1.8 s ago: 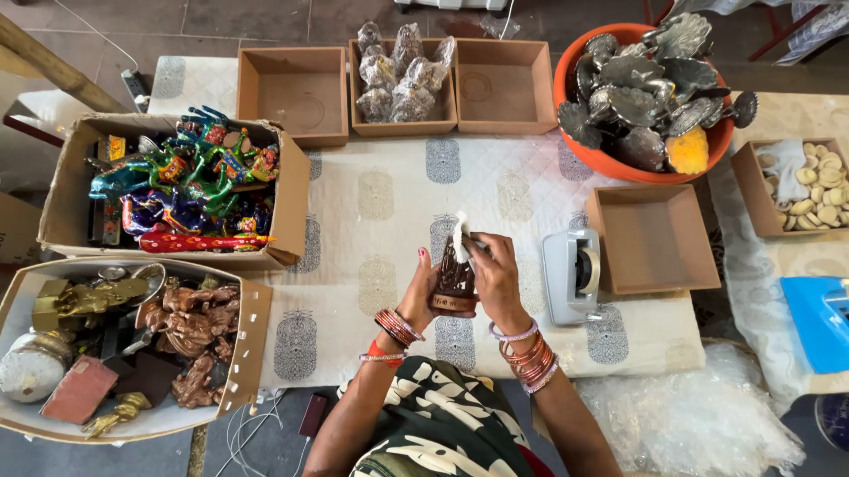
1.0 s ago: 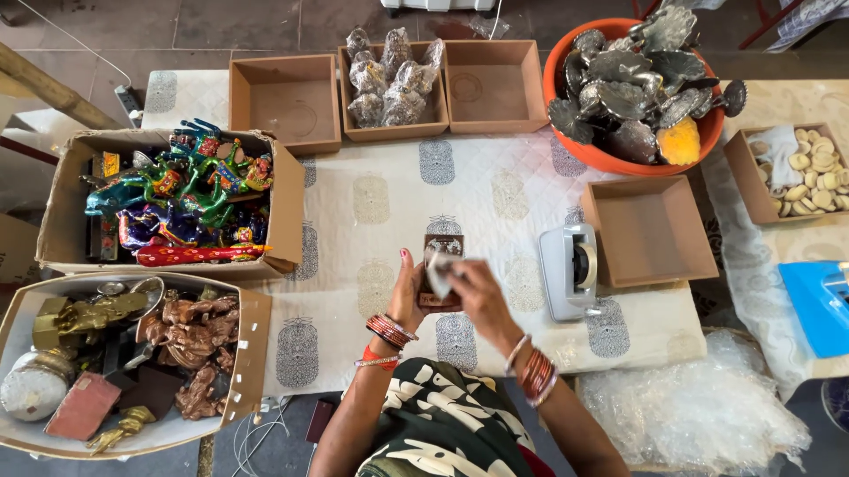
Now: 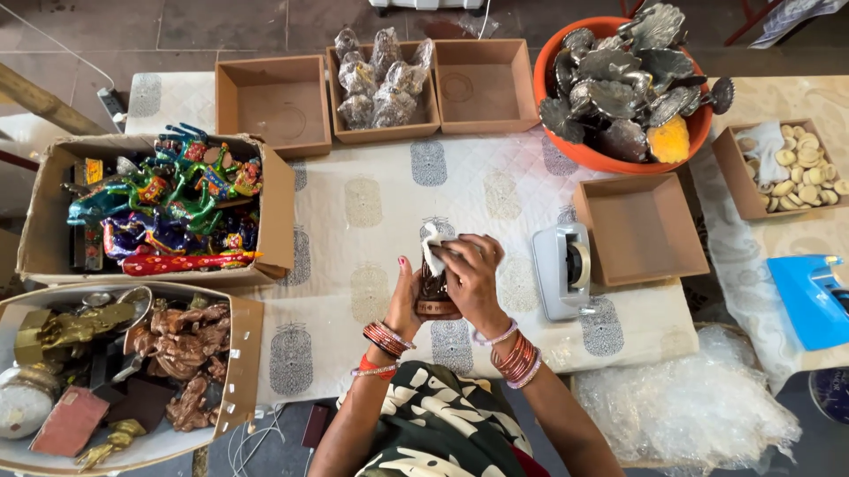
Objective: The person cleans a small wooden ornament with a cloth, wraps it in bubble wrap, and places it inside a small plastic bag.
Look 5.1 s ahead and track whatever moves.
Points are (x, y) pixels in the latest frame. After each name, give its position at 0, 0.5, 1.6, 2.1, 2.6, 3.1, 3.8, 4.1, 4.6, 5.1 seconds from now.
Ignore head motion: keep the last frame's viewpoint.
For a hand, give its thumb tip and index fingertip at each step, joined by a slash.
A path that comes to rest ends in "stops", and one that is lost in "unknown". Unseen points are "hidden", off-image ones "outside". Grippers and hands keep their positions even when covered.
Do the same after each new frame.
small brown wooden ornament: (435, 286) (437, 288) (432, 288) (430, 262) (428, 263) (427, 281) (430, 287) (430, 286) (420, 266) (426, 256)
white cleaning cloth: (432, 249) (435, 249) (424, 252) (413, 297) (411, 294) (422, 266) (424, 250) (424, 249) (428, 280) (420, 273)
left hand: (399, 260)/(443, 265) (405, 261)/(443, 269) (397, 260)/(432, 262) stops
right hand: (448, 260)/(437, 251) (449, 260)/(433, 249) (440, 265)/(421, 255) (435, 303)/(416, 298) (430, 308)/(409, 302) (433, 286)/(423, 275) (444, 260)/(421, 254) (444, 261)/(419, 254) (454, 294)/(427, 285) (432, 297)/(418, 287)

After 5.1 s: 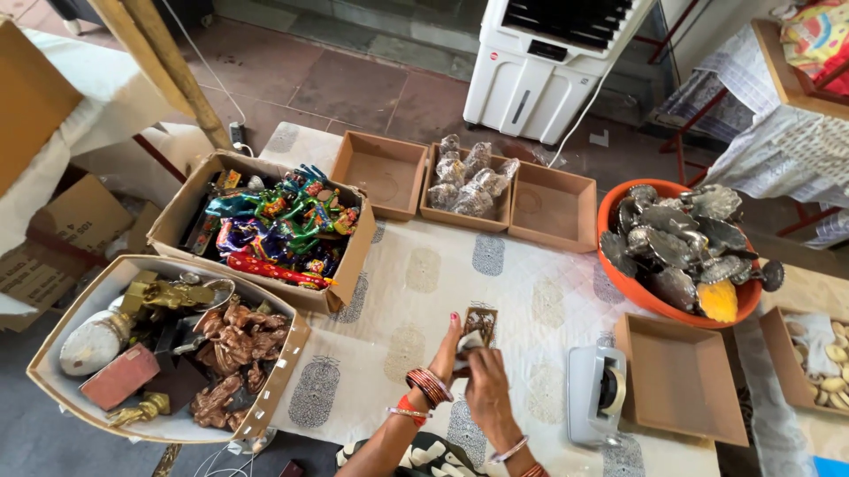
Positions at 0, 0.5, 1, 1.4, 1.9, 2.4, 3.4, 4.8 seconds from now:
small brown wooden ornament: (478, 331) (477, 333) (477, 363) (473, 339) (470, 344) (475, 337) (469, 337) (479, 332)
white cleaning cloth: (468, 344) (468, 348) (489, 339) (465, 350) (474, 336) (467, 351) stops
right hand: (473, 372)/(463, 357) (470, 373)/(461, 364) (501, 365)/(486, 341) (465, 375)/(452, 360) (476, 362)/(460, 343) (470, 371)/(454, 355) (481, 376)/(465, 359) (482, 375)/(468, 360)

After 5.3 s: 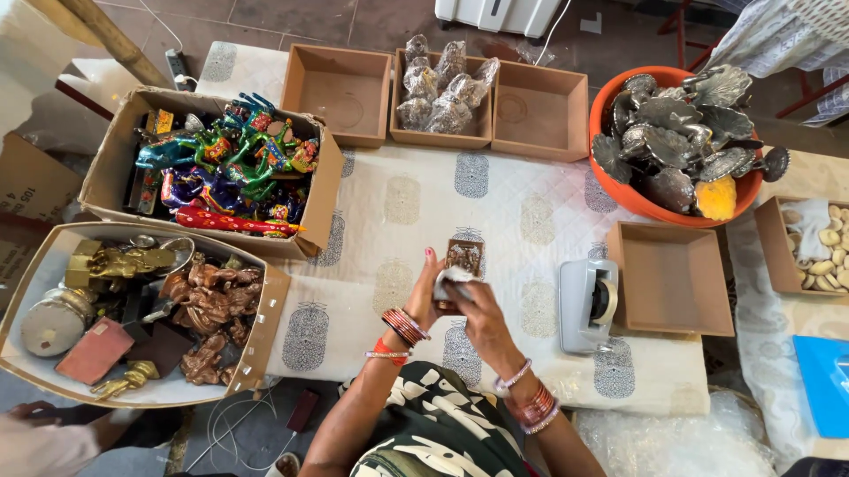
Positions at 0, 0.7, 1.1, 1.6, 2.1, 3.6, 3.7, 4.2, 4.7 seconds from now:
small brown wooden ornament: (462, 264) (460, 274) (454, 265) (453, 267) (448, 269) (460, 296) (458, 269) (456, 281) (454, 284)
white cleaning cloth: (452, 282) (455, 266) (450, 284) (453, 279) (453, 278) (468, 253) (453, 281) (465, 268) (469, 262)
left hand: (427, 252)/(464, 262) (432, 252)/(468, 263) (419, 247)/(460, 256) (420, 250)/(459, 259) (417, 251)/(456, 259) (438, 261)/(472, 283) (428, 255)/(463, 269) (427, 250)/(463, 258) (427, 252)/(464, 257)
right hand: (465, 309)/(444, 286) (469, 289)/(444, 276) (464, 313)/(440, 291) (466, 302)/(445, 286) (468, 304)/(441, 285) (466, 281)/(460, 260) (461, 298)/(441, 288) (468, 294)/(454, 275) (473, 288)/(460, 268)

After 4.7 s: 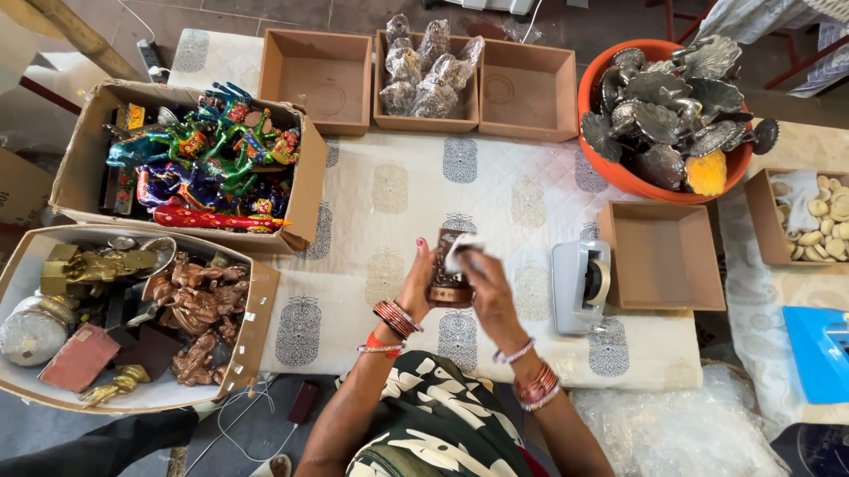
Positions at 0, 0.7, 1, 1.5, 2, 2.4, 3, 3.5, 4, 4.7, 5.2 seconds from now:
small brown wooden ornament: (448, 273) (445, 253) (450, 250) (449, 249) (451, 250) (449, 252) (452, 255) (451, 254) (448, 251) (448, 270) (448, 286)
white cleaning cloth: (463, 250) (442, 275) (436, 278) (440, 279) (437, 279) (446, 274) (436, 285) (438, 285) (446, 272) (460, 235) (456, 242)
right hand: (468, 277)/(454, 256) (467, 287)/(437, 276) (453, 292)/(432, 284) (459, 289)/(438, 282) (446, 289)/(431, 281) (461, 287)/(444, 276) (448, 302)/(433, 291) (448, 301)/(429, 289) (458, 303)/(434, 279) (480, 263)/(458, 242) (451, 274)/(436, 249)

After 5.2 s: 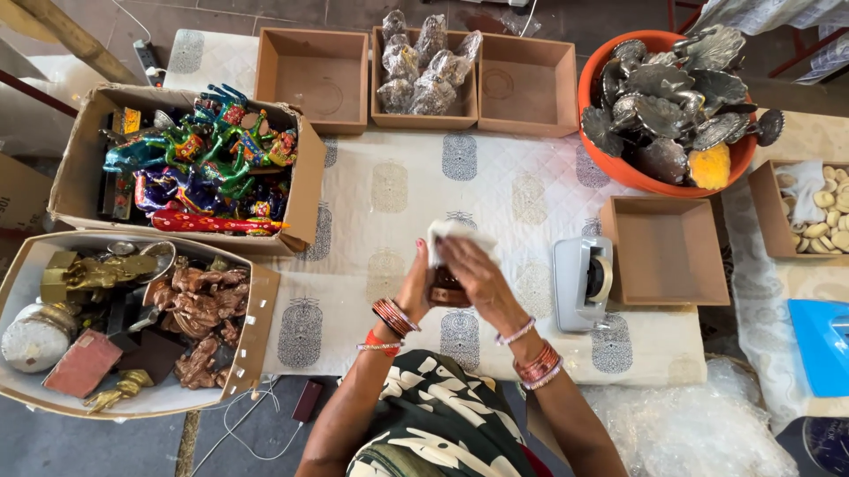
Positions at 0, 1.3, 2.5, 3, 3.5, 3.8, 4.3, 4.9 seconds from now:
small brown wooden ornament: (447, 284) (446, 250) (439, 281) (435, 282) (438, 275) (427, 242) stops
white cleaning cloth: (454, 238) (434, 278) (455, 238) (453, 235) (453, 228) (429, 265) (427, 274) (428, 273)
left hand: (419, 244)/(456, 252) (409, 240)/(452, 242) (423, 247)/(452, 258) (424, 248)/(451, 254) (421, 243)/(453, 249) (405, 235)/(444, 229) stops
right hand: (450, 271)/(433, 247) (449, 289)/(433, 285) (463, 276)/(443, 244) (461, 273)/(440, 237) (464, 265)/(444, 227) (442, 300)/(416, 268) (436, 304)/(413, 281) (444, 301)/(415, 277)

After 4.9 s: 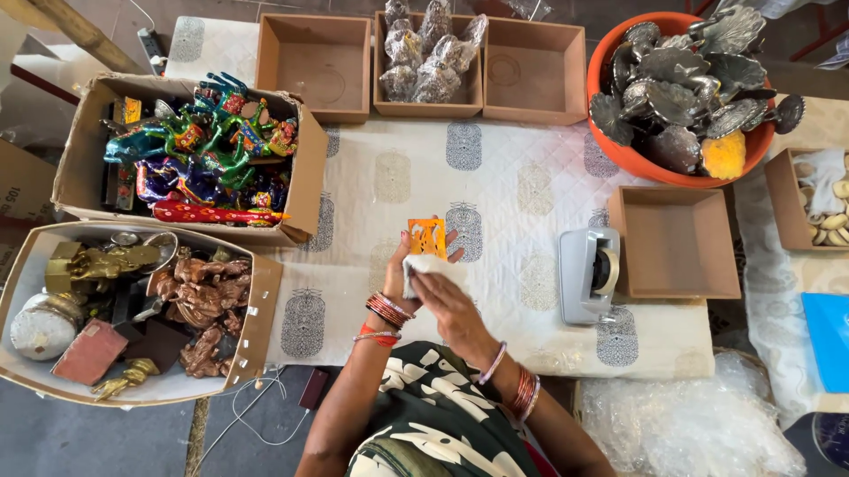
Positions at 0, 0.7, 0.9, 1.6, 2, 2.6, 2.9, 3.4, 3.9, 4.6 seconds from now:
small brown wooden ornament: (426, 241) (443, 283) (437, 253) (429, 239) (425, 241) (421, 250) stops
white cleaning cloth: (427, 270) (453, 230) (446, 255) (438, 271) (428, 276) (443, 277) (434, 282) (439, 282) (439, 282) (438, 274)
left hand: (404, 231)/(441, 224) (421, 247)/(465, 257) (402, 240)/(453, 238) (394, 230)/(442, 221) (397, 233)/(430, 215) (392, 237)/(429, 218) stops
right hand: (444, 298)/(414, 274) (457, 259)/(441, 231) (448, 286)/(424, 260) (449, 302)/(423, 274) (448, 305)/(424, 279) (455, 289)/(430, 280) (442, 303)/(427, 291) (446, 300)/(434, 290) (456, 295)/(434, 286) (453, 304)/(431, 285)

